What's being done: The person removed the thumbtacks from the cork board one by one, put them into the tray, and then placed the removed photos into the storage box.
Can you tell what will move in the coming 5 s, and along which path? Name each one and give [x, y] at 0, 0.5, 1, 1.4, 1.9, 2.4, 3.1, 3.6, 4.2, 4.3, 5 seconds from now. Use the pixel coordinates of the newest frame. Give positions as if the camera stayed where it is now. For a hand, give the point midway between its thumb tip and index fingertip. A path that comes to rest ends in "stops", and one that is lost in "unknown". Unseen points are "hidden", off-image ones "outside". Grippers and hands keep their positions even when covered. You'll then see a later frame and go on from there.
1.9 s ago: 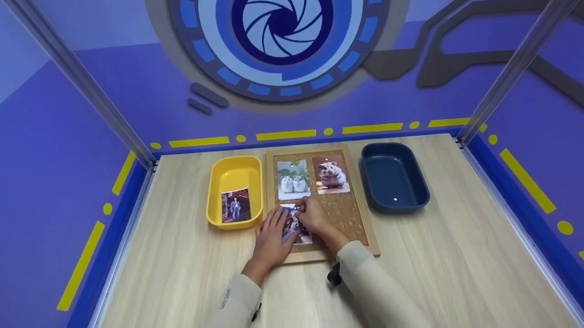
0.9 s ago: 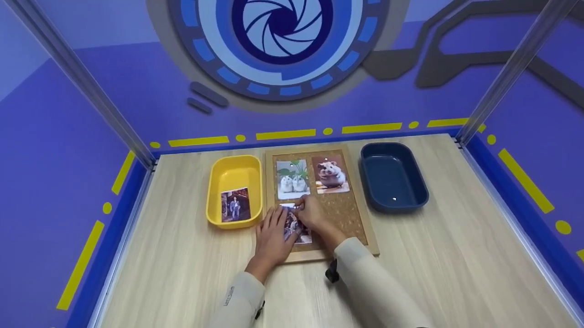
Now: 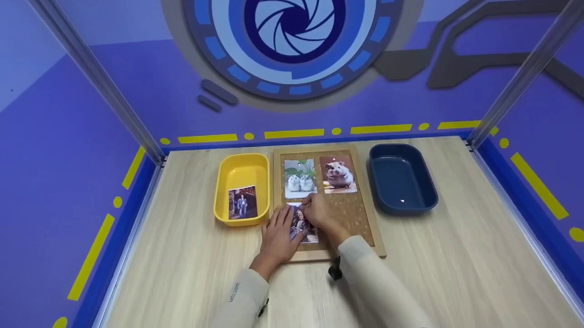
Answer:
small metal thumbtack: hidden hidden hidden hidden hidden [301, 207] [306, 202] [325, 182] [355, 179] [362, 178] [398, 183]
right hand: [306, 211] [306, 211] [307, 211] [307, 211] [307, 212] [305, 211] [310, 206] [328, 190] [361, 183] [368, 182] [402, 187]

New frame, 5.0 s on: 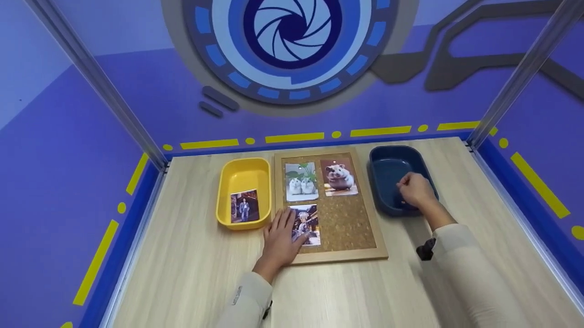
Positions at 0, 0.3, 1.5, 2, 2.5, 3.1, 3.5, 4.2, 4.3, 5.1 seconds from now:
small metal thumbtack: [398, 185] hidden hidden hidden [401, 198] stops
right hand: [402, 189] [409, 195] [404, 185] [376, 185] [337, 215] [321, 221] [318, 218] [315, 219] stops

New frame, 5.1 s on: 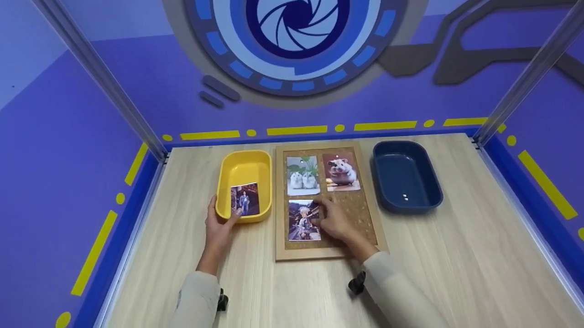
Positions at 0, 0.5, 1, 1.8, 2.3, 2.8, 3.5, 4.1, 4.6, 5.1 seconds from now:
photo of a white-haired figure: [304, 220] [304, 219] [304, 219] [303, 226] [302, 226] [302, 226] [307, 208] [292, 194] [274, 189] [259, 197]
right hand: [315, 214] [315, 213] [317, 213] [317, 214] [314, 216] [314, 220] [324, 201] [309, 187] [289, 182] [276, 191]

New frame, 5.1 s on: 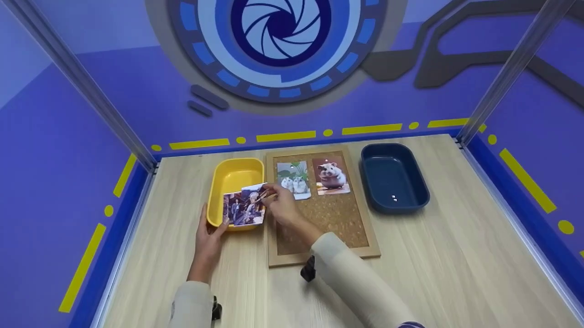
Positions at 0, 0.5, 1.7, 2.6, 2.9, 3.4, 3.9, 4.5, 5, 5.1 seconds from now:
photo of a white-haired figure: [250, 204] [244, 204] [237, 199] stops
right hand: [267, 196] [258, 195] [251, 197] [251, 192] [269, 199] [326, 200] [336, 206] [345, 203] stops

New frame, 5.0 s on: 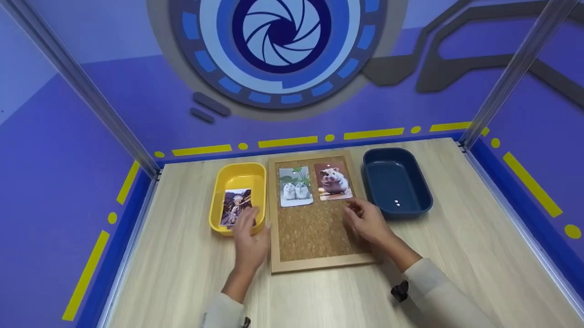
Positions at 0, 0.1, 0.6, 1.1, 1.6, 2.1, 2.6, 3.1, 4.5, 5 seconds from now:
left hand: [269, 219] [280, 217] [316, 213] [325, 197] [329, 194] stops
right hand: [348, 209] [347, 209] [346, 211] [345, 208] [339, 198] [338, 188] [335, 179] [331, 175] stops

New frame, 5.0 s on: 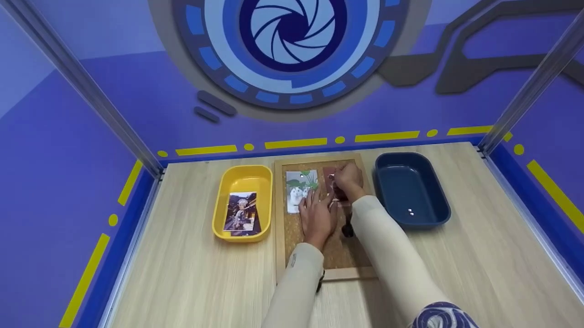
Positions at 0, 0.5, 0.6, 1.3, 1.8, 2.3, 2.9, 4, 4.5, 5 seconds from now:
small metal thumbtack: [336, 169] [336, 169] [335, 170] hidden hidden hidden [405, 212] hidden [404, 213] [404, 213]
right hand: [339, 176] [340, 176] [341, 177] [349, 181] [376, 185] [416, 207] [421, 216] [367, 191] [352, 199] [352, 198]

